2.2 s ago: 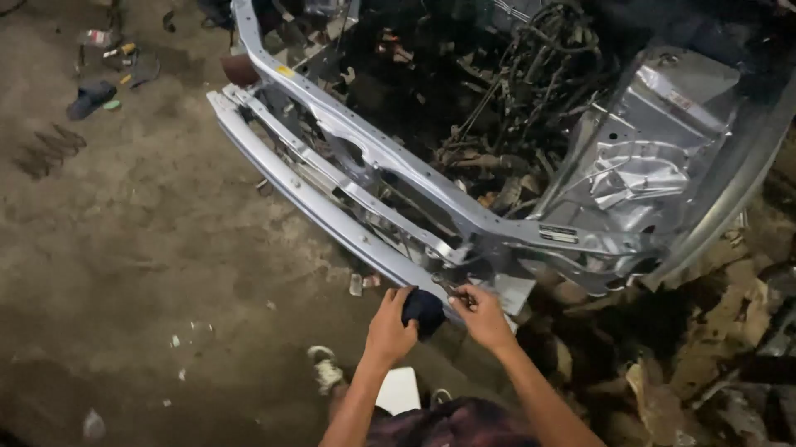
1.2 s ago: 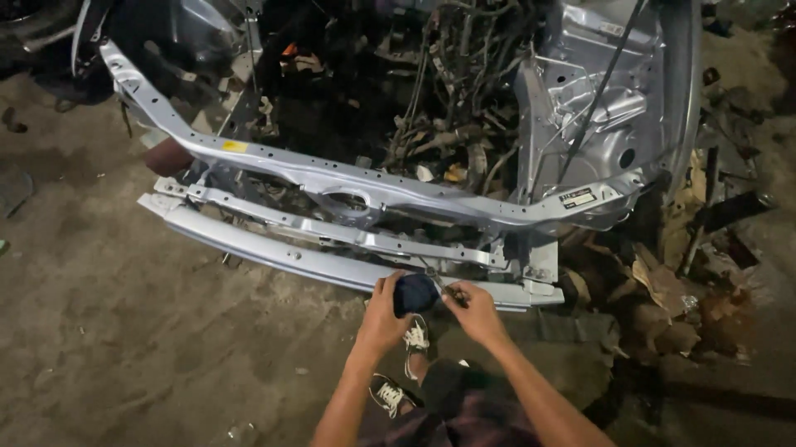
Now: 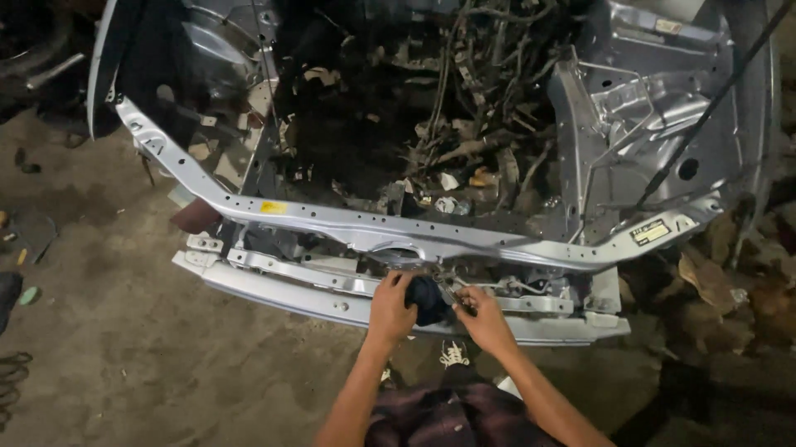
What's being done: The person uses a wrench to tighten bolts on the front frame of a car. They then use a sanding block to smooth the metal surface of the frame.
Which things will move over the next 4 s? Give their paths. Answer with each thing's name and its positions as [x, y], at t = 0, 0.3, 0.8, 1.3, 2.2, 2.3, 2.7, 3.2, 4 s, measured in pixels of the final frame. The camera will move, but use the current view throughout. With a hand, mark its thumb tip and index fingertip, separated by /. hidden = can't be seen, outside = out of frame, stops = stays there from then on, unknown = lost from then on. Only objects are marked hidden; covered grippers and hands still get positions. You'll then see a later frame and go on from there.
dark blue cloth: [427, 299] [392, 297] [426, 295] [505, 309] [577, 317] [576, 317] [575, 318] [575, 322] [596, 315]
metal wrench: [453, 298] [413, 295] [454, 298] [539, 314] [628, 340] [635, 344] [651, 366] [660, 370] [681, 325]
left hand: [413, 304]/[417, 276] [376, 300]/[377, 274] [415, 300]/[419, 270] [489, 309]/[511, 284] [566, 325]/[576, 296] [565, 324]/[573, 295] [563, 327]/[572, 300] [562, 332]/[572, 302] [591, 318]/[586, 292]
right hand: [456, 304]/[457, 295] [412, 303]/[414, 294] [449, 300]/[453, 295] [536, 322]/[533, 322] [630, 351]/[626, 341] [641, 359]/[637, 351] [653, 379]/[650, 371] [662, 381]/[659, 376] [694, 337]/[686, 328]

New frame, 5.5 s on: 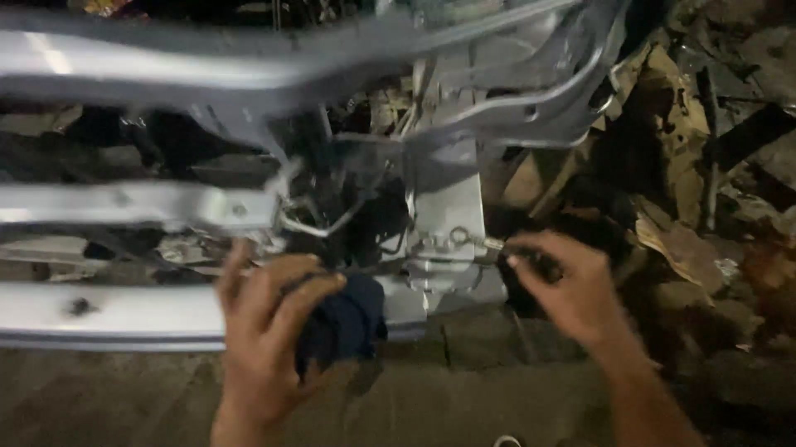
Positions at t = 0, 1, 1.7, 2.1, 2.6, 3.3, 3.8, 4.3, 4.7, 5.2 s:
dark blue cloth: [341, 320] [369, 290] [353, 266] [357, 271] stops
metal wrench: [500, 247] [496, 279] [498, 268] [498, 281] [487, 282] [487, 271] [489, 263] [485, 270] [463, 285] [467, 293]
left hand: [349, 366]/[335, 281] [350, 306]/[332, 256] [326, 277]/[304, 237] [330, 285]/[309, 241] stops
right hand: [512, 265]/[510, 243] [515, 293]/[512, 279] [518, 280]/[512, 271] [509, 300]/[511, 295] [500, 304]/[503, 301] [502, 288]/[506, 285] [506, 279]/[506, 267] [498, 291]/[499, 282] [473, 303]/[481, 301] [470, 312]/[469, 295]

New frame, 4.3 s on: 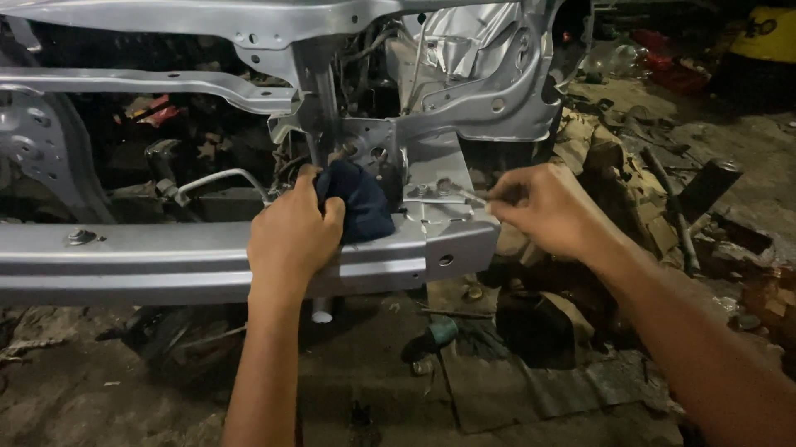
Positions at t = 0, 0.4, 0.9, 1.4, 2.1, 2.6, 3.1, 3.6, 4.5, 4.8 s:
dark blue cloth: [356, 201] [356, 202] [355, 202] [355, 202] [357, 202] [356, 201] [357, 195] [452, 117] outside outside
metal wrench: [475, 196] [456, 193] [460, 195] [473, 202] [457, 197] [481, 186] [462, 194] outside outside outside
left hand: [332, 201]/[316, 182] [330, 203]/[315, 182] [331, 203]/[315, 182] [333, 204]/[314, 181] [334, 201]/[315, 184] [335, 201]/[317, 183] [335, 192]/[315, 166] [420, 108]/[386, 105] outside outside
right hand: [490, 212]/[490, 210] [467, 207]/[475, 212] [465, 208]/[463, 203] [487, 231]/[492, 228] [470, 212]/[476, 213] [504, 203]/[502, 194] [471, 208]/[472, 204] outside outside outside

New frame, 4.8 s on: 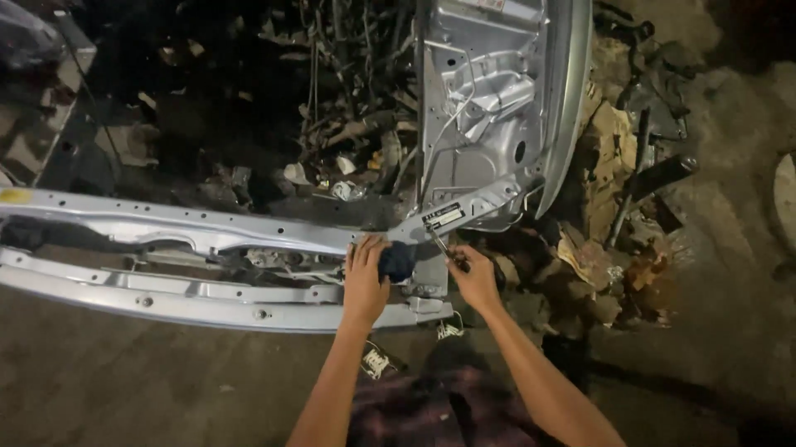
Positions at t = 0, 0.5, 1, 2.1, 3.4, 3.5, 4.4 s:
dark blue cloth: [397, 261] [399, 258] [402, 259] [407, 259] [409, 258] [409, 258] [430, 255]
metal wrench: [444, 248] [438, 243] [449, 247] [460, 244] [456, 247] [476, 235] [497, 223]
left hand: [386, 277]/[390, 245] [387, 275]/[393, 244] [388, 273]/[395, 243] [390, 273]/[402, 243] [391, 275]/[401, 244] [391, 275]/[401, 242] [412, 272]/[425, 241]
right hand: [449, 260]/[450, 254] [438, 260]/[440, 256] [449, 264]/[453, 263] [461, 253]/[461, 249] [454, 261]/[452, 256] [481, 245]/[478, 240] [507, 235]/[504, 236]

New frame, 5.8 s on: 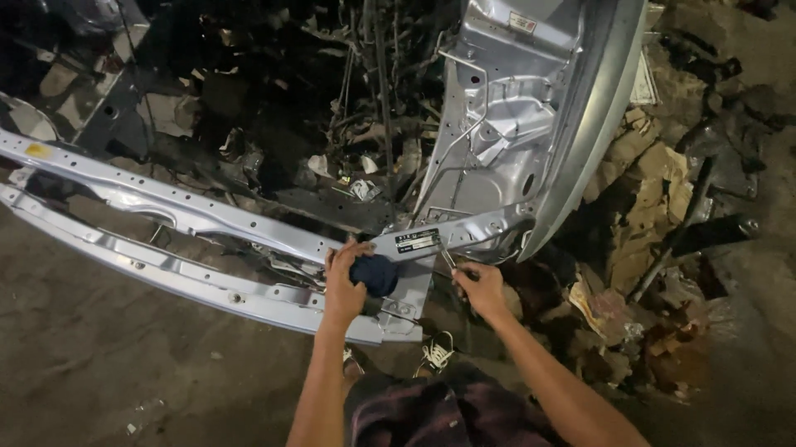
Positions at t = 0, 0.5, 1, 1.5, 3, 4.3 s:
dark blue cloth: [374, 274] [348, 268] [220, 281] [196, 344] outside outside
metal wrench: [451, 263] [404, 261] [298, 273] [282, 312] outside outside
left hand: [356, 286]/[368, 255] [334, 277]/[344, 247] [195, 280]/[217, 257] [172, 332]/[181, 319] outside outside
right hand: [454, 271]/[453, 272] [402, 275]/[404, 277] [290, 284]/[303, 279] [277, 328]/[282, 325] outside outside

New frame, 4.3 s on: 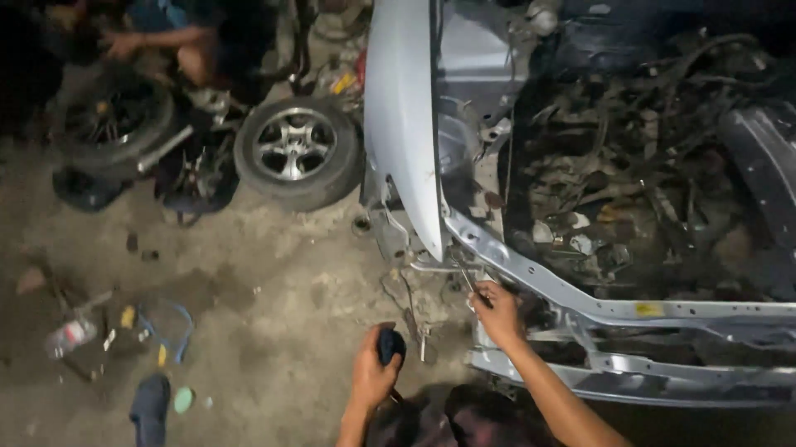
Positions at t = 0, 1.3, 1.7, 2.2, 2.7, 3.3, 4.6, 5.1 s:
dark blue cloth: [391, 346] [455, 229] [453, 228] [450, 233] [456, 237] [479, 295] [479, 336] [472, 347]
metal wrench: [471, 282] [508, 270] [482, 255] [473, 255] [481, 264] [534, 294] [532, 355] [522, 351]
left hand: [396, 358]/[392, 326] [454, 242]/[467, 217] [450, 238]/[458, 219] [447, 245]/[456, 220] [453, 248]/[470, 223] [480, 303]/[488, 282] [492, 348]/[496, 328] [487, 344]/[496, 325]
right hand: [471, 294]/[470, 293] [502, 280]/[505, 278] [477, 262]/[482, 258] [470, 261]/[473, 255] [479, 274]/[484, 269] [530, 298]/[530, 297] [535, 362]/[536, 358] [521, 356]/[526, 357]

